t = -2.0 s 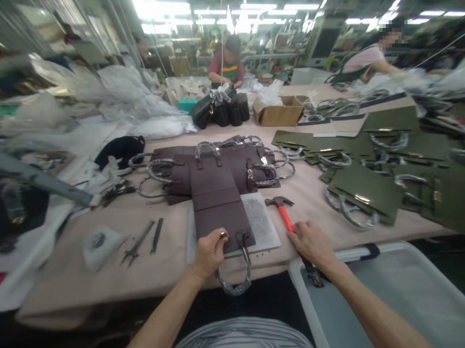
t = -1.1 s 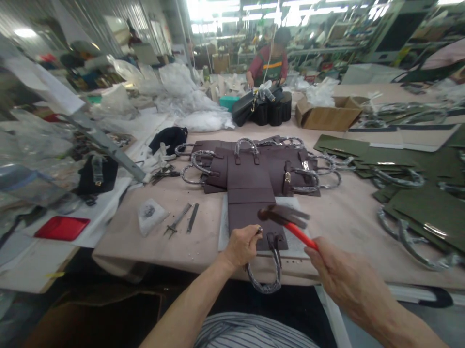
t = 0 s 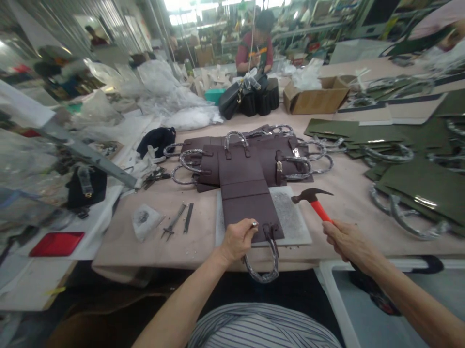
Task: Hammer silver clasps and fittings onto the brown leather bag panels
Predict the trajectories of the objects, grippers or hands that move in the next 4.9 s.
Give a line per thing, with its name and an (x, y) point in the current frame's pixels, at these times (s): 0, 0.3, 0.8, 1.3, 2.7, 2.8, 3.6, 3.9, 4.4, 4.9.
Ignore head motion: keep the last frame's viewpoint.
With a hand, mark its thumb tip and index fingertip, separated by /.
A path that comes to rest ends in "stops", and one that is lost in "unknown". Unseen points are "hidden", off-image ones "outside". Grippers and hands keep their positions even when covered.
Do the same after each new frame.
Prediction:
orange and black claw hammer: (337, 237) (323, 230) stops
thin metal hole punch: (254, 225) (253, 225) (249, 209) (208, 216) (215, 220) stops
flat dark metal chisel: (188, 217) (188, 217) (188, 217) (188, 217) (188, 217) (188, 217) (188, 212) (197, 215) (237, 219) (240, 225)
left hand: (254, 227)/(259, 227) (254, 227)/(259, 228) (250, 211)/(253, 213) (209, 214)/(208, 213) (192, 214)/(193, 209) (182, 214)/(180, 211) (189, 219)/(188, 220) (200, 215)/(198, 218) (248, 219)/(239, 218) (243, 226)/(241, 224)
right hand: (324, 220)/(327, 233) (297, 215)/(296, 208) (274, 219)/(268, 209) stops

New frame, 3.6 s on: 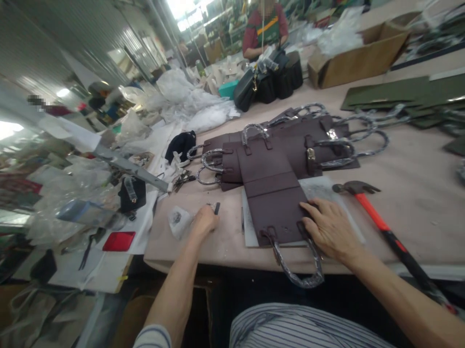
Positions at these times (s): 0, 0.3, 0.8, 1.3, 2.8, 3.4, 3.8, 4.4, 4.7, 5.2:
orange and black claw hammer: (385, 232) (385, 232) (385, 232) (385, 232) (385, 232) (387, 235) (385, 238) (401, 230) (374, 244) (380, 240)
flat dark metal chisel: (216, 213) (224, 215) (268, 219) (271, 225) (275, 220) (280, 221) (279, 221) (282, 221) (285, 224) (284, 225)
left hand: (217, 219)/(216, 220) (227, 215)/(225, 218) (279, 219)/(268, 218) (274, 227)/(270, 224) (280, 223)/(280, 221) (284, 227)/(287, 224) (283, 226)/(286, 223) (283, 227)/(287, 224) (284, 228)/(289, 225) (284, 228)/(288, 227)
right hand: (306, 216)/(301, 204) (306, 217)/(302, 205) (306, 218)/(302, 205) (306, 218)/(303, 206) (307, 218)/(303, 206) (386, 230)/(394, 229) (366, 227)/(374, 230) (385, 220)/(396, 247) (375, 246)/(392, 264) (369, 252)/(386, 267)

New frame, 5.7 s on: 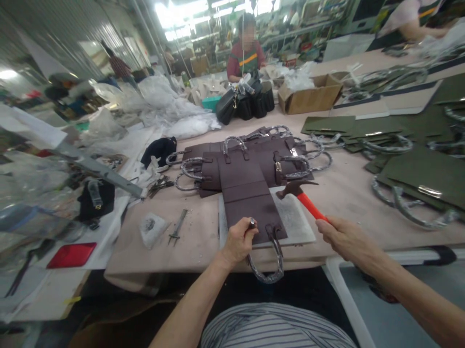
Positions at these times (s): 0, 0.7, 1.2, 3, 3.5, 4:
orange and black claw hammer: (327, 228) (319, 218) stops
brown leather bag panel with handles: (246, 191) (246, 191) (246, 191) outside outside hidden
flat dark metal chisel: (252, 224) (229, 217) hidden (199, 228) stops
left hand: (254, 229)/(256, 228) (235, 217)/(234, 217) unknown
right hand: (315, 220)/(322, 236) (262, 234)/(260, 216) (264, 235)/(262, 215) (119, 295)/(115, 284) (178, 275)/(176, 268) (255, 212)/(253, 207)

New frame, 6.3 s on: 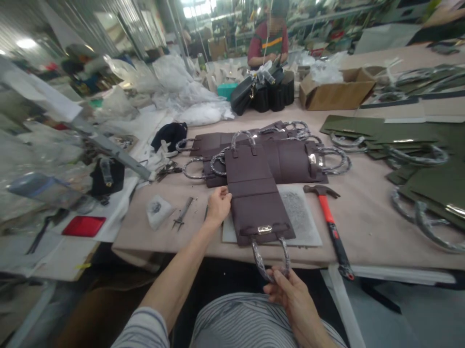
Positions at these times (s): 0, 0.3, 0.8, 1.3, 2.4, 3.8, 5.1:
two-pronged silver punch tool: (183, 214) (183, 214) (183, 214) hidden (223, 229) (228, 233) (228, 237)
left hand: (230, 194)/(228, 188) (202, 212)/(201, 213) (203, 217)/(200, 218) unknown
right hand: (274, 268)/(273, 270) (269, 290)/(269, 310) (290, 243)/(288, 241) (265, 240)/(261, 221) (259, 236)/(255, 215) stops

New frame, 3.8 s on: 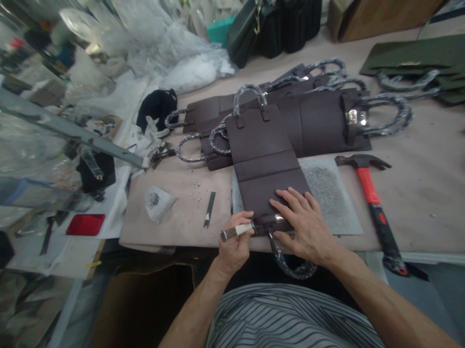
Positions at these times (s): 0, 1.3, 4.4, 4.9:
orange and black claw hammer: (376, 206) (376, 206) (359, 252) (404, 219)
two-pronged silver punch tool: (239, 231) (240, 231) (250, 250) (272, 246)
left hand: (250, 228)/(251, 224) (249, 230)/(253, 225) (258, 225)/(265, 222) (259, 225)/(264, 219)
right hand: (276, 229)/(271, 202) (276, 229)/(271, 203) (365, 288)/(389, 282) (388, 207)/(390, 214)

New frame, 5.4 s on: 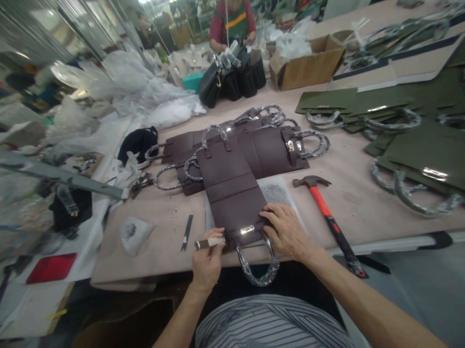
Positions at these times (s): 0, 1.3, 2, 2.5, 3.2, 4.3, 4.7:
two-pronged silver punch tool: (211, 243) (234, 222) (241, 219) (238, 218) (244, 219) (251, 223) (250, 224)
left hand: (220, 241)/(223, 238) (249, 223)/(247, 220) (251, 219)/(251, 216) (249, 217)/(249, 215) (253, 219)/(255, 218) (257, 221)/(260, 219) (256, 221)/(260, 219)
right hand: (266, 226)/(260, 216) (270, 231)/(265, 222) (278, 232)/(264, 230) (276, 232)/(260, 228) (277, 232)/(260, 230) (276, 232)/(261, 230) (280, 228)/(269, 224)

